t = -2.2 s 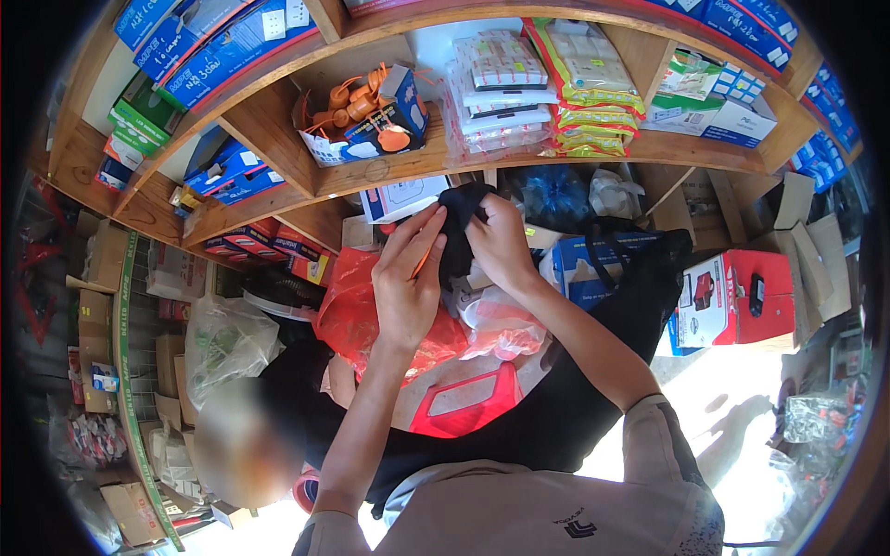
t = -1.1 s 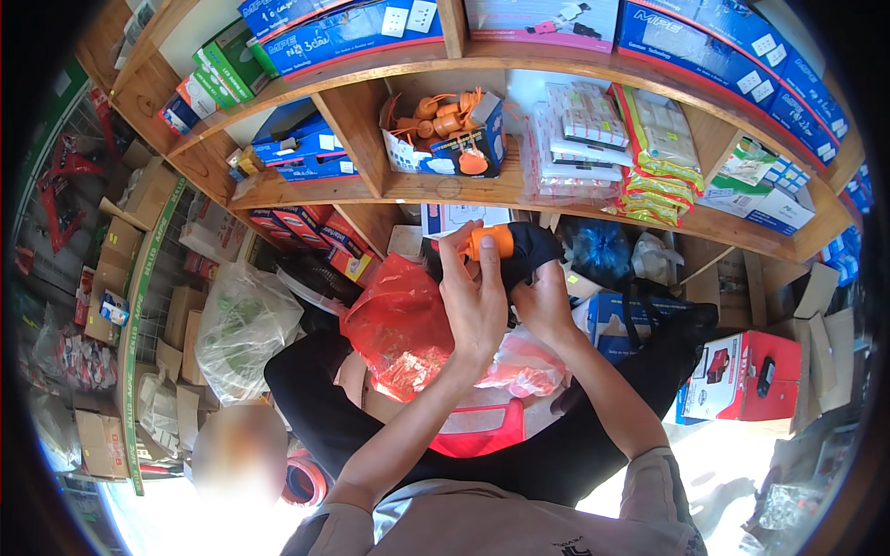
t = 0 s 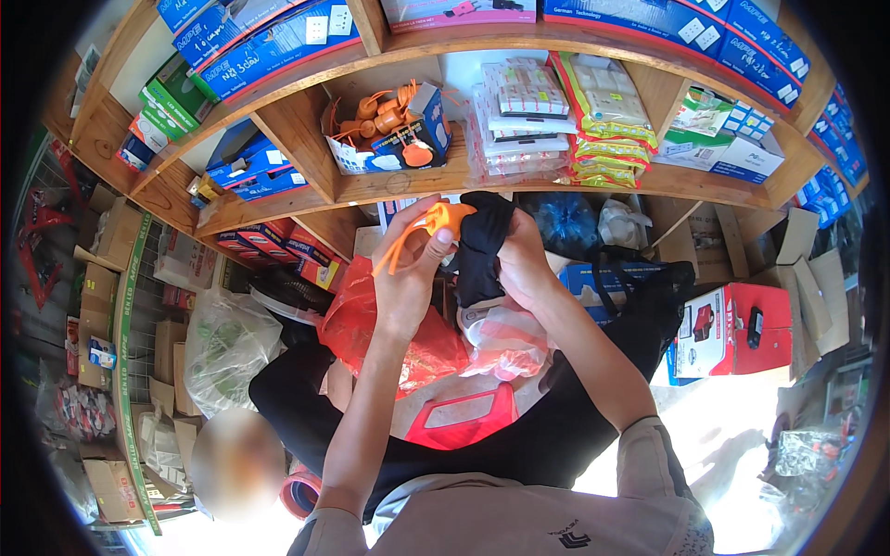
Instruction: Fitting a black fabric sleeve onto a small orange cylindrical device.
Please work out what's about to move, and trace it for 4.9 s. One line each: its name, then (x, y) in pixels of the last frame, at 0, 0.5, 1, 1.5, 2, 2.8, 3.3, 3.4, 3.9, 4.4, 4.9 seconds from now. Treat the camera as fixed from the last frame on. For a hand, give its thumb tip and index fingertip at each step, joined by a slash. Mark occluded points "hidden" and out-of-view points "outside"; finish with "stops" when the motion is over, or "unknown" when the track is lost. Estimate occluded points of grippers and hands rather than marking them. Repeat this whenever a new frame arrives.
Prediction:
black cloth: (483, 243) (483, 240) (478, 240) (501, 227) (506, 214) (530, 193) (521, 211) (516, 218) (518, 190) (465, 259) (484, 226)
orange lamp socket with wires: (448, 221) (454, 227) (436, 218) (480, 217) (551, 9) (559, 12) (559, 12) (559, 12) hidden hidden hidden
orange lamp socket with wires: hidden hidden hidden hidden hidden hidden hidden hidden (363, 122) (483, 201) (465, 248)
left hand: (446, 228)/(438, 201) (435, 211)/(452, 220) (405, 203)/(428, 195) (474, 220)/(471, 193) (574, 8)/outside (399, 152)/(392, 152) (411, 92)/(410, 79) (418, 88)/(417, 81) (352, 95)/(356, 100) (435, 184)/(436, 185) (454, 266)/(453, 263)
right hand: (471, 222)/(464, 201) (466, 230)/(462, 205) (468, 220)/(458, 207) (478, 220)/(481, 201) (500, 208)/(519, 197) (518, 202)/(532, 169) (517, 203)/(527, 187) (513, 204)/(521, 190) (505, 224)/(510, 173) (478, 229)/(470, 223) (488, 231)/(483, 239)

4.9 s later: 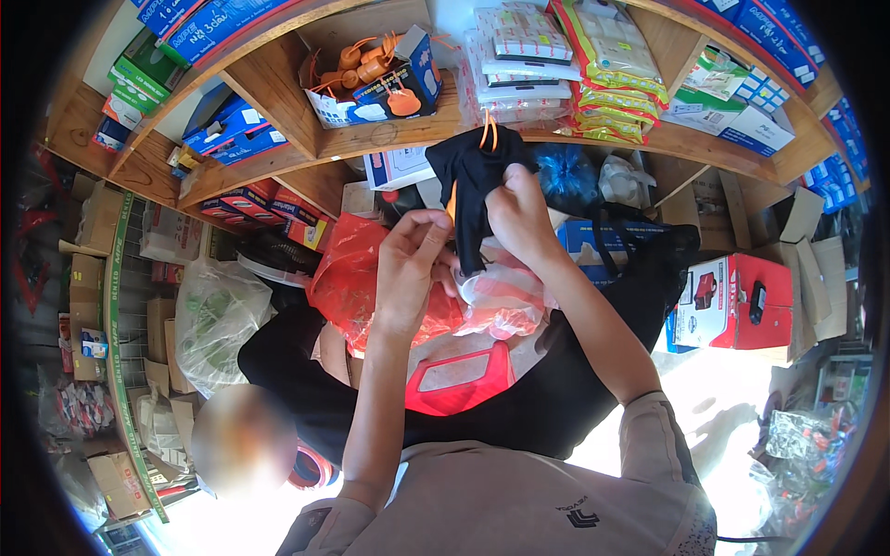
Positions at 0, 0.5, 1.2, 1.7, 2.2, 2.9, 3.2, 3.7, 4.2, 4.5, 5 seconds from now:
black cloth: (474, 178) (458, 171) (497, 163) (466, 188) (445, 185) (490, 145) (416, 194) (455, 179) (564, 129) (420, 192) (438, 192)
orange lamp socket with wires: (453, 203) (453, 213) (365, 229) (477, 263) (412, 233) (410, 208) (426, 239) (453, 242) (481, 245) (459, 228) (442, 200)
left hand: (440, 223)/(440, 219) (476, 231)/(436, 204) (365, 207)/(380, 209) (491, 243)/(492, 244) (421, 205)/(427, 200) (380, 180)/(413, 186) (402, 192)/(423, 177) (463, 206)/(452, 203) (451, 204)/(474, 224) (445, 189)/(460, 187) (451, 194)/(435, 173)
right hand: (478, 183)/(473, 193) (469, 181)/(458, 183) (508, 160)/(497, 135) (493, 193)/(470, 175) (522, 211)/(533, 197) (507, 138)/(498, 110) (439, 187)/(450, 127) (471, 151)/(444, 177) (603, 100)/(568, 96) (463, 196)/(458, 144) (461, 164)/(442, 162)

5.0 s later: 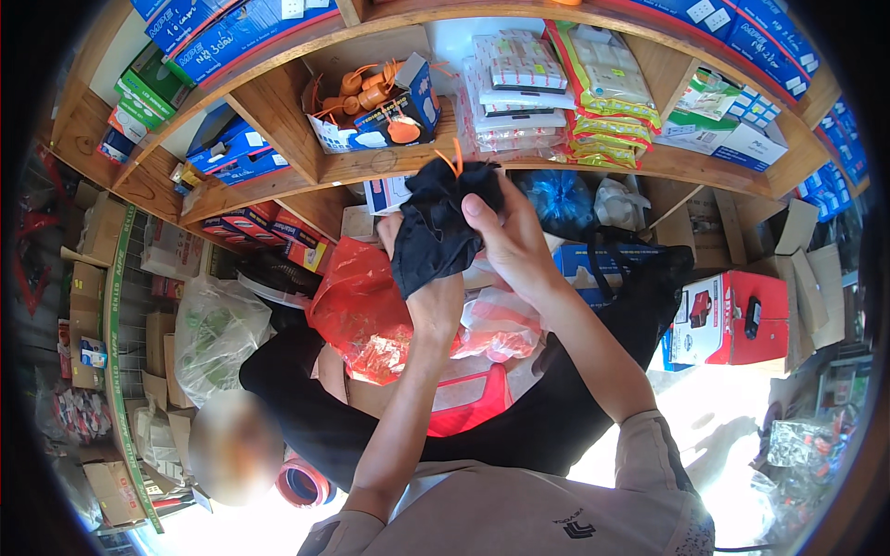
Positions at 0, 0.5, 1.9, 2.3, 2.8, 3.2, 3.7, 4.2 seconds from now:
black cloth: (439, 222) (440, 193) (451, 182) (478, 205) (504, 190) (544, 167) (440, 243) (446, 210)
orange lamp socket with wires: (442, 229) (430, 248) (442, 231) (454, 228) (478, 250) (437, 251) (403, 220) (372, 222)
left hand: (452, 224)/(437, 203) (388, 207)/(393, 194) (420, 194)/(434, 196) (456, 211)/(451, 223) (459, 216)/(467, 236) (410, 235)/(437, 221) (366, 206)/(400, 199) (406, 222)/(367, 200)
right hand: (462, 196)/(444, 192) (471, 205)/(450, 188) (478, 191)/(474, 146) (474, 193)/(468, 186) (517, 163)/(504, 165) (557, 153)/(551, 154) (433, 252)/(434, 227) (496, 186)/(498, 158)

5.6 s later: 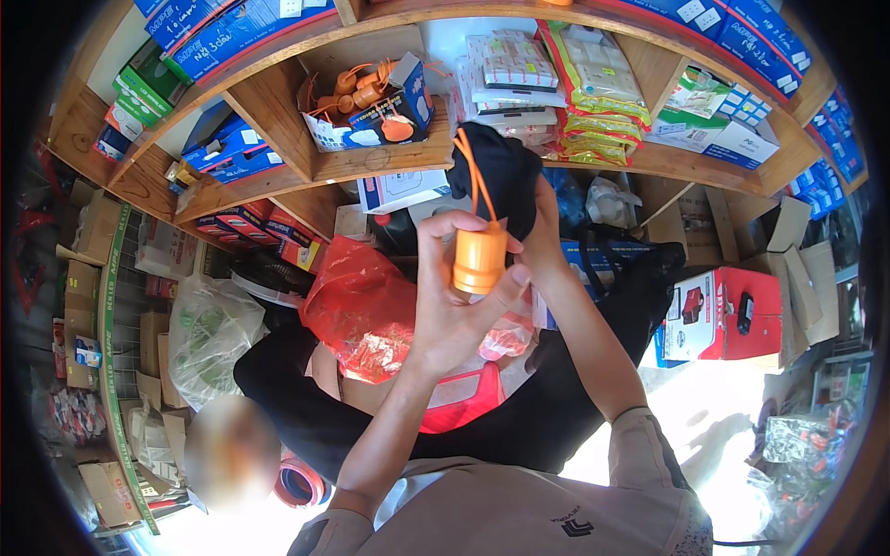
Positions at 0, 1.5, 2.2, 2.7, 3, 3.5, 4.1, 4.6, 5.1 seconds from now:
black cloth: (501, 174) (502, 228) (483, 221) (483, 207) (489, 201) (467, 230) (468, 237) (485, 214) (472, 253)
orange lamp socket with wires: (478, 259) (466, 222) (439, 210) (438, 208) (442, 204) (418, 206) (410, 196) (336, 181) (438, 217)
left hand: (519, 268)/(474, 221) (490, 257)/(469, 199) (446, 214)/(441, 210) (434, 204)/(426, 195) (464, 219)/(440, 182) (434, 203)/(406, 167) (416, 183)/(433, 181) (289, 171)/(370, 181) (396, 192)/(430, 234)
right hand: (498, 187)/(491, 161) (466, 233)/(479, 197) (461, 236)/(460, 199) (465, 242)/(465, 204) (460, 226)/(466, 176) (439, 236)/(438, 184) (440, 243)/(438, 226) (465, 224)/(463, 190) (437, 243)/(437, 199)

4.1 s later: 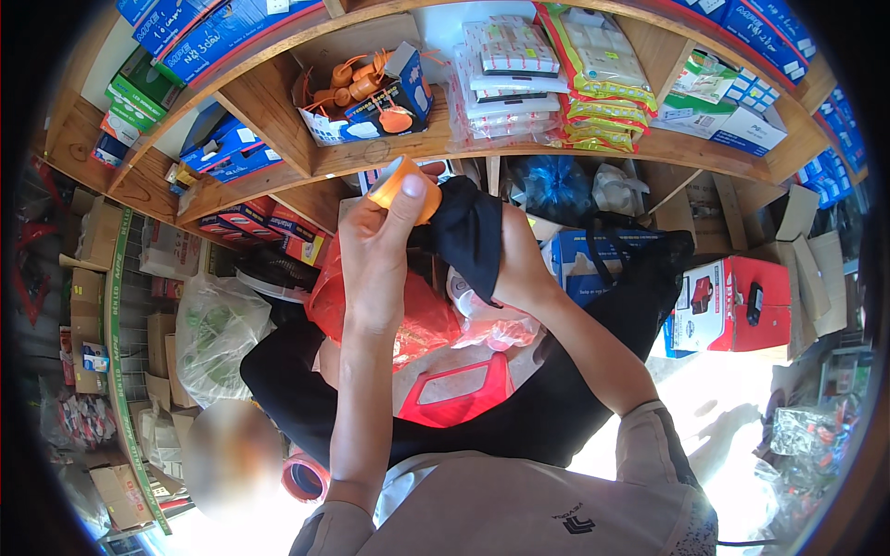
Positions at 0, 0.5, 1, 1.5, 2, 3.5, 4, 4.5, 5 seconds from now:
black cloth: (467, 231) (484, 207) (471, 247) (497, 202) (525, 171) (496, 186) (545, 178) (549, 185) (509, 203)
orange lamp socket with wires: (405, 190) (326, 179) (435, 211) (400, 194) (434, 164) (380, 172) (513, 238) (547, 258) (452, 192)
left hand: (410, 177)/(430, 173) (278, 171)/(362, 177) (390, 187)/(429, 229) (375, 196)/(419, 184) (410, 170)/(438, 186) (349, 194)/(386, 142) (479, 279)/(502, 199) (516, 277)/(553, 227) (405, 192)/(466, 227)
right hand: (439, 238)/(436, 220) (464, 217)/(461, 182) (434, 239)/(433, 192) (475, 224)/(471, 185) (522, 161)/(529, 132) (506, 207)/(509, 185) (511, 179)/(503, 157) (532, 189)/(530, 162) (483, 242)/(475, 202)

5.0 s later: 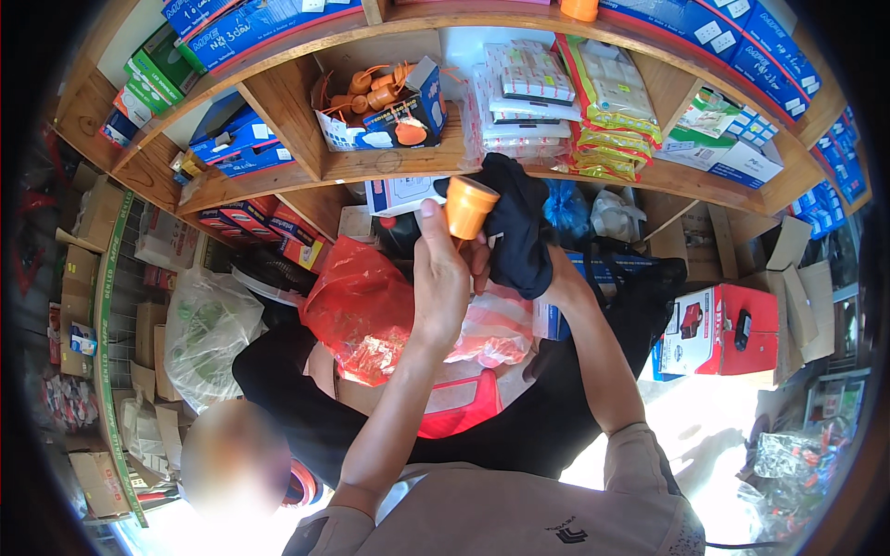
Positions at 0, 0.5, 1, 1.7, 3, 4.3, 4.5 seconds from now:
black cloth: (517, 222) (516, 235) (524, 241) (526, 237) (519, 238) (512, 248) (512, 242)
orange lamp socket with wires: (469, 207) (492, 210) (487, 223) (480, 202) (445, 195) (442, 205) (379, 180)
left hand: (425, 204)/(478, 242) (503, 229)/(467, 259) (493, 248)/(481, 219) (489, 220)/(487, 214) (419, 170)/(423, 179) (428, 213)/(436, 189) (361, 186)/(397, 181)
right hand: (491, 258)/(485, 219) (480, 233)/(487, 209) (474, 241)/(489, 197) (483, 226)/(477, 198) (482, 227)/(476, 205) (470, 246)/(477, 237) (487, 243)/(490, 229)

